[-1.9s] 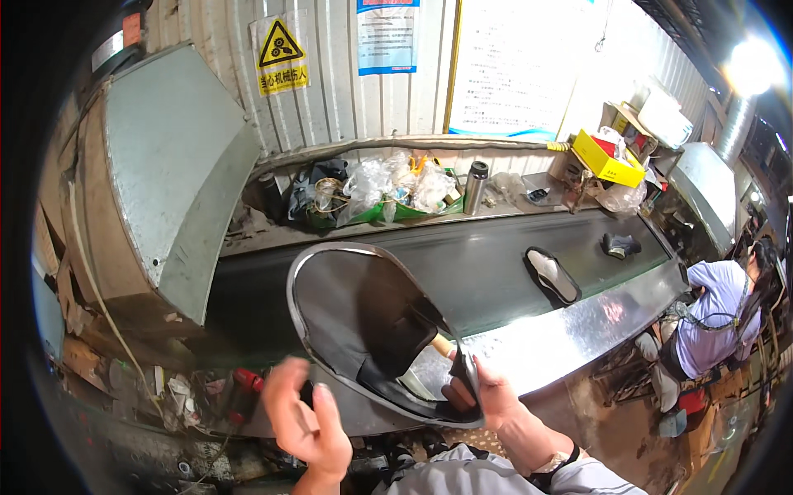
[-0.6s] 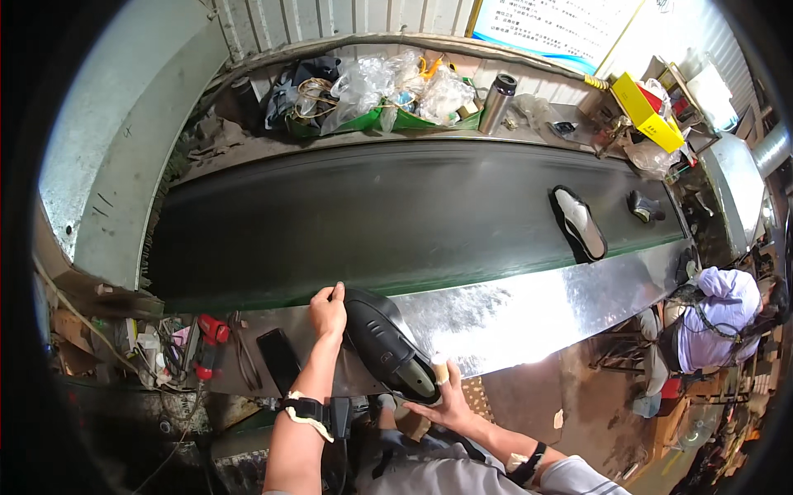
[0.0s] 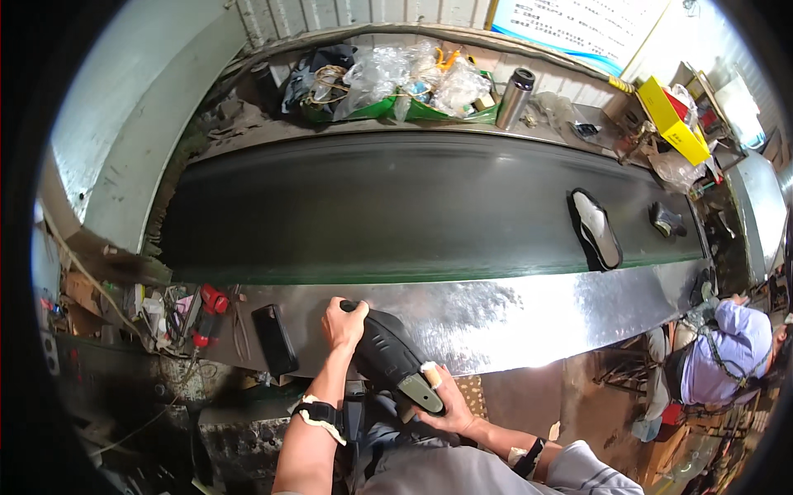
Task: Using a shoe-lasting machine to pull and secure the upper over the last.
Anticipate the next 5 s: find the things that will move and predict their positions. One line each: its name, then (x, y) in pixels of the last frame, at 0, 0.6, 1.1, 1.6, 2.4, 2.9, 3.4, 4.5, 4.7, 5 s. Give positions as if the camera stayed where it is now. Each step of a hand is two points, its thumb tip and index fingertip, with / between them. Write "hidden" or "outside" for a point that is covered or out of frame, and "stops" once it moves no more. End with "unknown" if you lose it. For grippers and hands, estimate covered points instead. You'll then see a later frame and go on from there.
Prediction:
black leather shoe upper: (390, 355) (300, 451) outside outside outside outside outside outside stops
green shoe last: (420, 392) outside outside outside outside outside outside outside stops
left hand: (365, 306)/(349, 306) (235, 417)/(230, 414) outside outside outside outside outside outside stops
right hand: (418, 411)/(427, 373) (307, 445)/(298, 410) outside outside outside outside outside (234, 427)/(223, 395) (249, 411)/(237, 379) (272, 389)/(268, 362)

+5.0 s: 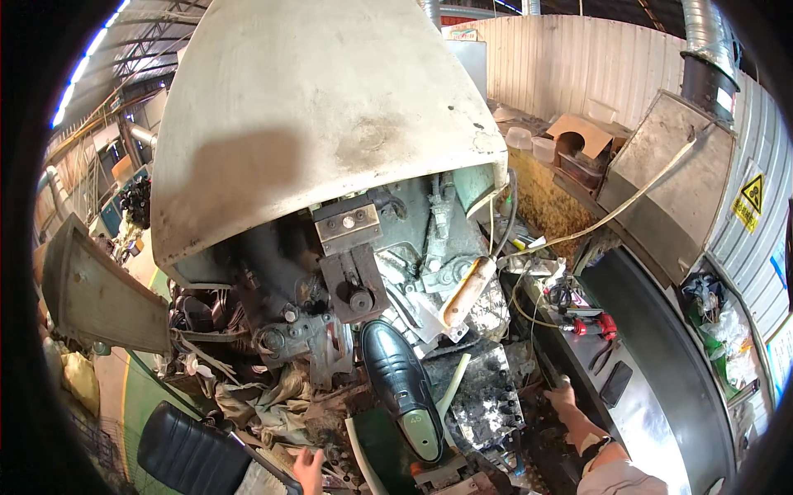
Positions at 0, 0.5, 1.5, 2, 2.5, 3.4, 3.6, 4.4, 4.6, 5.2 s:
black leather shoe upper: (399, 380) (399, 380) (397, 358) (398, 354) (396, 351) (402, 378) stops
green shoe last: (420, 432) (420, 432) (424, 400) (429, 393) (434, 388) (412, 406) (410, 409) (409, 412) (410, 411) (426, 441)
left hand: (317, 454)/(312, 454) (338, 467)/(334, 463) (433, 401)/(388, 382) (444, 404)/(397, 385) (444, 402)/(398, 380) (433, 410)/(385, 390) (431, 411)/(383, 391) (431, 413)/(383, 393) (428, 409)/(383, 390) (423, 393)/(400, 372)
right hand: (544, 394)/(558, 382) (532, 385)/(532, 370) (470, 416)/(473, 402) (482, 423)/(494, 410) (483, 412)/(496, 401) (469, 417)/(479, 410) stops

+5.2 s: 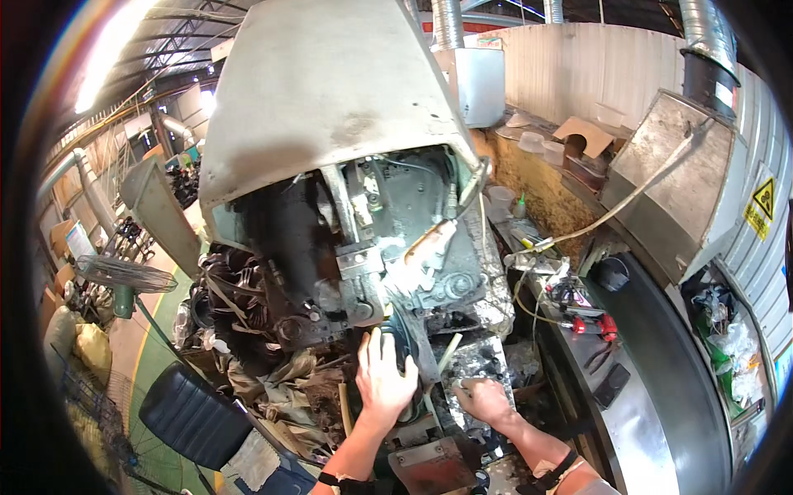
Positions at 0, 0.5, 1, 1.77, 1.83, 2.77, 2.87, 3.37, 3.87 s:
black leather shoe upper: (395, 346) (400, 354) (408, 364) (480, 419) (510, 419) (704, 485) stops
green shoe last: (406, 408) (410, 410) (414, 396) (506, 459) (539, 450) hidden hidden hidden hidden
black leather shoe on green last: (612, 272) (612, 272) (612, 272) (612, 272) (612, 272) (612, 272) (612, 272) (627, 329) (636, 388)
left hand: (408, 360)/(389, 337) (412, 355)/(401, 340) (407, 346)/(399, 337) (434, 363)/(447, 357) (471, 366)/(485, 364) (584, 416)/(574, 407) (606, 389)/(597, 382) (612, 322)/(617, 303) (607, 317)/(610, 304)
right hand: (456, 390)/(465, 390) (462, 385)/(466, 384) (403, 408)/(423, 356) (509, 482)/(535, 435) (537, 475)/(558, 430) unknown

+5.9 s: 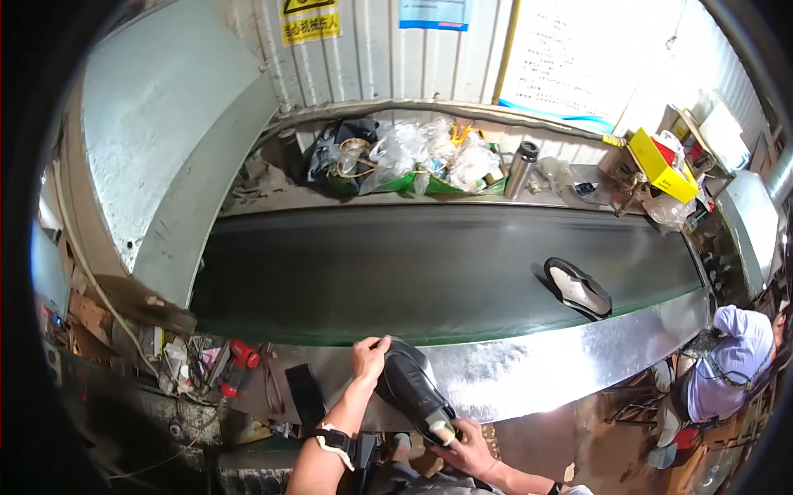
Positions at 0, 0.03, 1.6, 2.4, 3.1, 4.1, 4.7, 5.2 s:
black leather shoe on green last: (411, 387) (415, 387) outside outside outside outside outside outside
left hand: (388, 341)/(385, 344) (386, 335)/(380, 337) outside unknown
right hand: (438, 453)/(442, 432) (434, 449)/(444, 424) outside outside outside outside (276, 474)/(268, 451) outside

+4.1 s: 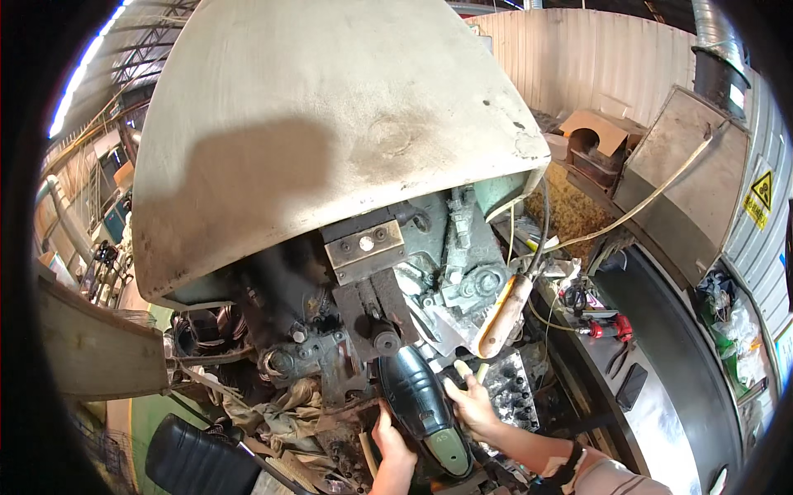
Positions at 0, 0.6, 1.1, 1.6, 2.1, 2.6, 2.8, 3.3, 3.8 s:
left hand: (379, 403)/(397, 398) (343, 465)/(352, 468) (382, 404)/(399, 395) (384, 401)/(400, 395) (380, 402)/(397, 395) (380, 403)/(394, 396) (381, 400)/(396, 392) (340, 463)/(344, 466) outside
right hand: (453, 383)/(464, 366) (510, 396)/(524, 380) (448, 380)/(451, 368) (445, 386)/(455, 367) (443, 387)/(450, 371) (440, 379)/(445, 368) (441, 379)/(442, 370) (515, 392)/(538, 377) (529, 435)/(529, 432)

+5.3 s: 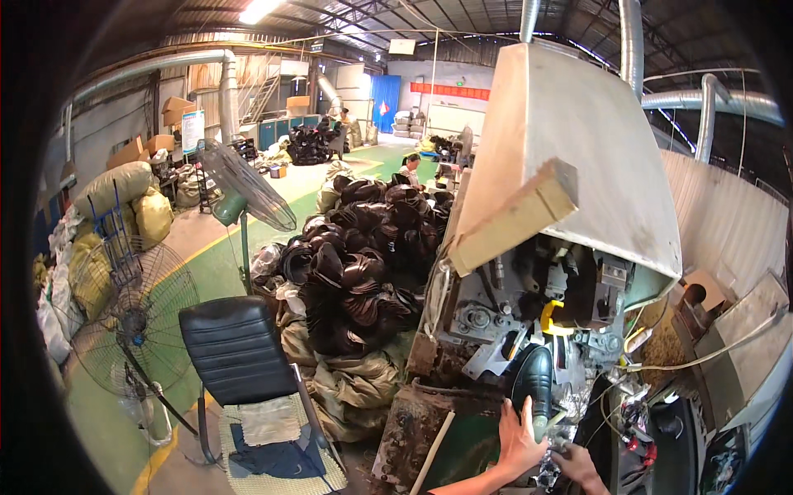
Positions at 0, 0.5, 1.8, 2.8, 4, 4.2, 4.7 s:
black leather shoe on green last: (533, 384) (533, 393) (492, 389) (492, 394) (514, 390) (508, 439) outside
left hand: (548, 433)/(525, 397) (544, 435)/(526, 398) (521, 434)/(505, 395) (521, 434)/(505, 394) (471, 442)/(468, 431) (511, 434)/(503, 406) (596, 476)/(591, 467)
right hand: (551, 455)/(555, 447) (543, 466)/(553, 465) (531, 458)/(538, 456) (534, 456)/(540, 455) (509, 437)/(554, 405) outside/(562, 451) outside

